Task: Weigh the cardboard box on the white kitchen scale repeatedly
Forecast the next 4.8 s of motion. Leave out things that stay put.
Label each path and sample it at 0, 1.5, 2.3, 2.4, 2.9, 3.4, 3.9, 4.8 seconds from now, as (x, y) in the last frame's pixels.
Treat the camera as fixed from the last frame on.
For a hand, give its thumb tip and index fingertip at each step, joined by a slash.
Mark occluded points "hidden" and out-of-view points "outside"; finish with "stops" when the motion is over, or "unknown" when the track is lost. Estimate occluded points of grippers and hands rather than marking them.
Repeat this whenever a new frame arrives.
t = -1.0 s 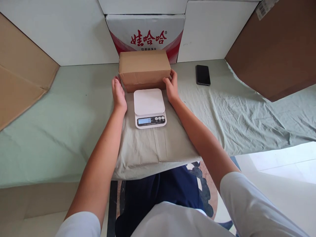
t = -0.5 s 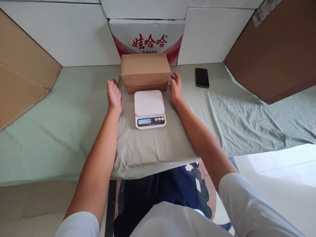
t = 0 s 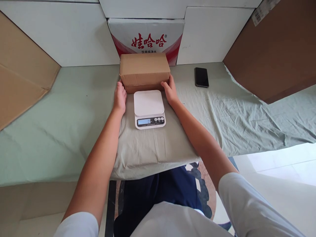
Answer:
small brown cardboard box: (145, 72) (149, 78) (150, 87) stops
left hand: (118, 81)/(127, 77) (105, 110)/(124, 94) (112, 115)/(128, 100) (112, 115)/(128, 101) (113, 115)/(127, 100) (112, 115)/(125, 99) (104, 114)/(117, 99) (102, 114)/(114, 98)
right hand: (159, 81)/(163, 74) (171, 106)/(175, 86) (170, 110)/(174, 91) (170, 110)/(173, 91) (170, 109)/(173, 91) (171, 109)/(175, 89) (183, 103)/(185, 88) (184, 99)/(183, 93)

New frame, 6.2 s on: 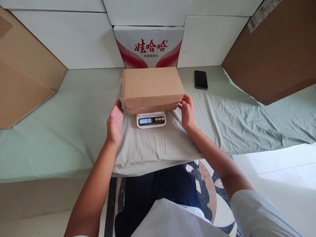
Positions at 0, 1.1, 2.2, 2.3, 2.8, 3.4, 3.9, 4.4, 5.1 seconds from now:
small brown cardboard box: (152, 90) (152, 90) (147, 64) (147, 64) (147, 74) (147, 75) (147, 75) (147, 74) (150, 73)
left hand: (110, 113)/(121, 98) (117, 115)/(127, 100) (112, 79)/(125, 78) (116, 76)/(126, 75) (121, 79)/(129, 78) (110, 80)/(120, 78) (117, 82)/(126, 80) (122, 80)/(130, 80) (113, 105)/(122, 89)
right hand: (182, 101)/(180, 95) (178, 103)/(177, 94) (167, 78)/(170, 69) (165, 75)/(168, 69) (163, 80)/(167, 77) (173, 80)/(175, 76) (167, 80)/(169, 75) (161, 83)/(164, 76) (172, 100)/(174, 81)

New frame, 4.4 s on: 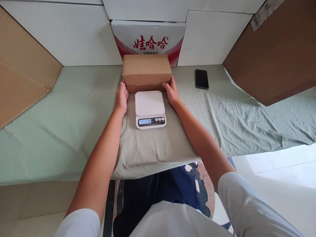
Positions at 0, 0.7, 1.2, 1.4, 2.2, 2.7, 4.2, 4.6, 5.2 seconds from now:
small brown cardboard box: (147, 73) (150, 72) (152, 87) (151, 88) stops
left hand: (121, 78)/(128, 78) (111, 106)/(120, 89) (115, 118)/(126, 103) (115, 117)/(125, 103) (116, 117)/(126, 102) (114, 117)/(124, 102) (105, 116)/(113, 101) stops
right hand: (161, 82)/(164, 75) (173, 100)/(175, 80) (171, 110)/(174, 94) (171, 110)/(173, 95) (171, 110)/(173, 93) (173, 109)/(179, 89) (182, 101)/(182, 94) stops

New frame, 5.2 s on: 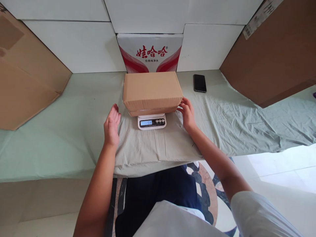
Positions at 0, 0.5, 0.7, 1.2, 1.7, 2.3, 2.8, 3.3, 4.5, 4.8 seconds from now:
small brown cardboard box: (153, 93) (153, 93) (153, 93) (153, 93) (153, 93) (153, 93) (153, 93) (148, 77) (150, 78) (150, 78)
left hand: (109, 117)/(115, 103) (111, 116)/(116, 103) (110, 116)/(116, 103) (111, 116)/(116, 103) (113, 116)/(117, 104) (113, 116)/(117, 103) (117, 117)/(123, 104) (109, 95)/(122, 89) (127, 81)/(132, 81) (113, 83)/(120, 82)
right hand: (181, 103)/(180, 98) (180, 103)/(179, 99) (181, 103)/(179, 98) (181, 103)/(179, 99) (181, 103)/(179, 99) (181, 102)/(179, 99) (181, 103)/(179, 98) (168, 93)/(170, 82) (163, 85)/(166, 79) (177, 81)/(179, 78)

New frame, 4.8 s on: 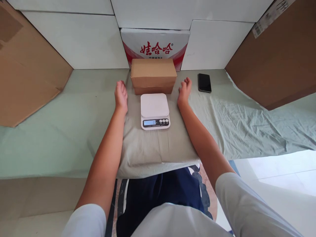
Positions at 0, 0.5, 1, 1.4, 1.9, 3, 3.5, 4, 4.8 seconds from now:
small brown cardboard box: (154, 76) (154, 76) (153, 76) (153, 68) (155, 85) (154, 92) stops
left hand: (116, 81)/(123, 79) (108, 82)/(117, 79) (124, 79)/(133, 80) (122, 77)/(132, 75) (121, 113)/(128, 99) (123, 116)/(129, 103) (113, 115)/(117, 99) (108, 114)/(115, 100) (112, 114)/(119, 100)

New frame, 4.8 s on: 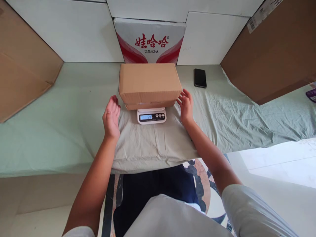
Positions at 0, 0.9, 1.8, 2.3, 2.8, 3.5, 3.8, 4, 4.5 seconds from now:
small brown cardboard box: (150, 86) (150, 86) (147, 60) (146, 68) (147, 71) (148, 71) (148, 71) (148, 71) (147, 67)
left hand: (107, 108)/(114, 94) (111, 108)/(119, 96) (122, 77)/(122, 76) (124, 76)/(128, 77) (125, 80)/(126, 76) (120, 78)/(125, 77) (129, 81)/(132, 78) (129, 81)/(133, 79) (128, 80)/(131, 76)
right hand: (183, 95)/(182, 90) (179, 96)/(177, 91) (168, 72)/(172, 65) (164, 75)/(166, 72) (168, 75)/(169, 72) (173, 75)/(172, 72) (165, 76)/(162, 75) (163, 78)/(162, 74) (162, 75)/(164, 69)

